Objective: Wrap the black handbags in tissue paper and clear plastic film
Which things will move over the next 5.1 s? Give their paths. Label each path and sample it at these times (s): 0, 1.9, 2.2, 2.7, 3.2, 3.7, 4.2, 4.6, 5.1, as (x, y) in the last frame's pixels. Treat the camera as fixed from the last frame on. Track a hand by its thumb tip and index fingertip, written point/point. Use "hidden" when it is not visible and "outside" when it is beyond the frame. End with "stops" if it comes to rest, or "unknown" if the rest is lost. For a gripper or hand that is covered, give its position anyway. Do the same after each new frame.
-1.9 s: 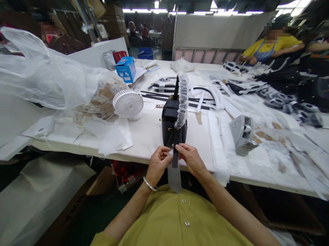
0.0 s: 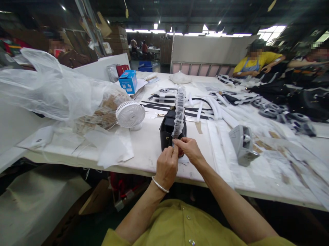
translucent wrapping strip: (174, 148) (175, 156) (176, 155) (174, 157) (175, 164) (176, 167) (178, 166) (176, 157) (177, 167)
left hand: (176, 152)/(177, 144) (180, 145)/(178, 150) (179, 145)/(178, 152) (177, 145)/(177, 152) (177, 145)/(178, 153) (178, 147)/(179, 155) (179, 147)/(181, 155) (177, 148)/(176, 158) (167, 145)/(174, 152)

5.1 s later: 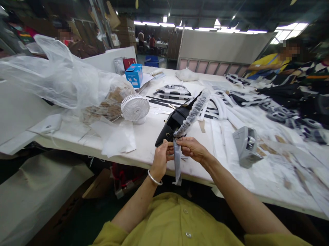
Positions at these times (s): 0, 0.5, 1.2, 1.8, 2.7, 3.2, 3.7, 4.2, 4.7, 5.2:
black handbag: (174, 126) (174, 129) (174, 126) (172, 128) (173, 128) (173, 130) (173, 128) (172, 128) (176, 128) (184, 137)
translucent wrapping strip: (177, 162) (178, 160) (170, 157) (167, 157) (171, 157) (166, 149) (166, 149) (166, 149) (181, 159) (218, 149)
left hand: (170, 140)/(175, 147) (160, 138)/(163, 145) (167, 142)/(167, 145) (162, 145)/(164, 143) (177, 173)/(179, 180) (153, 143)/(151, 134) (161, 139)/(159, 133) (160, 140)/(157, 132) (178, 151)/(180, 139) (195, 144)/(199, 138)
right hand: (175, 141)/(180, 145) (175, 141)/(179, 143) (169, 139)/(173, 143) (168, 138)/(170, 141) (169, 139)/(175, 140) (180, 138)/(181, 143) (187, 159)/(183, 158) (211, 133)/(213, 128) (181, 153)/(184, 136) (212, 144)/(214, 139)

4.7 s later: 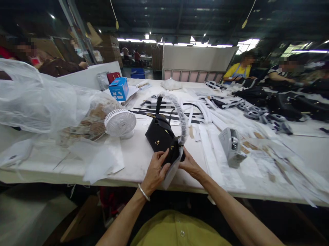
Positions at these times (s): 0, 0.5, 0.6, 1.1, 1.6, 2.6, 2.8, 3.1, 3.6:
black handbag: (163, 139) (172, 148) (173, 147) (169, 150) (169, 149) (170, 148) (168, 150) stops
translucent wrapping strip: (172, 171) (205, 155) (204, 159) hidden hidden (204, 158) hidden hidden hidden
left hand: (168, 163)/(169, 150) (183, 154)/(186, 146) (171, 142)/(172, 137) (160, 163)/(159, 148) (162, 163)/(161, 146) (166, 156)/(163, 142) (167, 156)/(161, 152) (167, 156)/(161, 153) unknown
right hand: (171, 164)/(173, 146) (201, 150)/(202, 144) (207, 147)/(210, 138) (181, 166)/(177, 150) (175, 152)/(172, 146) (172, 137)/(171, 133) (173, 155)/(172, 148) stops

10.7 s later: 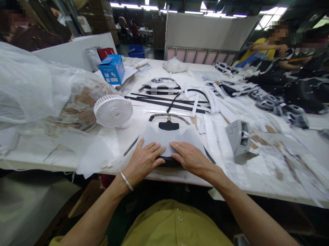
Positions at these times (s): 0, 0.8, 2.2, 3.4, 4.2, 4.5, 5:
white tissue paper sheet: (168, 140) (168, 141) (170, 141) (169, 142) (169, 144) (169, 146) (169, 147)
left hand: (163, 159)/(166, 149) (165, 162)/(164, 156) (169, 171)/(168, 159) (175, 171)/(174, 158) unknown
right hand: (173, 155)/(169, 145) (171, 172)/(168, 148) (169, 177)/(169, 154) (174, 146)/(170, 145) (163, 138)/(162, 138) (167, 135)/(167, 137) (167, 134)/(170, 135)

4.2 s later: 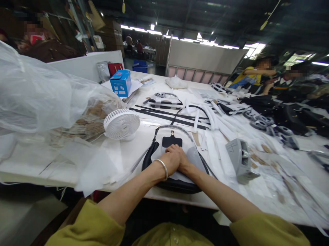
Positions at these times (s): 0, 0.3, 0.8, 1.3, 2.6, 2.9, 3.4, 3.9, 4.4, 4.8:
white tissue paper sheet: (173, 160) (173, 162) (173, 163) (173, 161) (176, 166) (176, 167) (174, 167) (174, 163) stops
right hand: (167, 153)/(166, 153) (171, 150)/(171, 152) (171, 149)/(174, 150) (172, 145)/(174, 142) (171, 154)/(171, 153) (174, 159)/(173, 159) (175, 167)/(172, 164) (177, 173)/(173, 171) (176, 174)/(172, 171) (177, 171)/(174, 172)

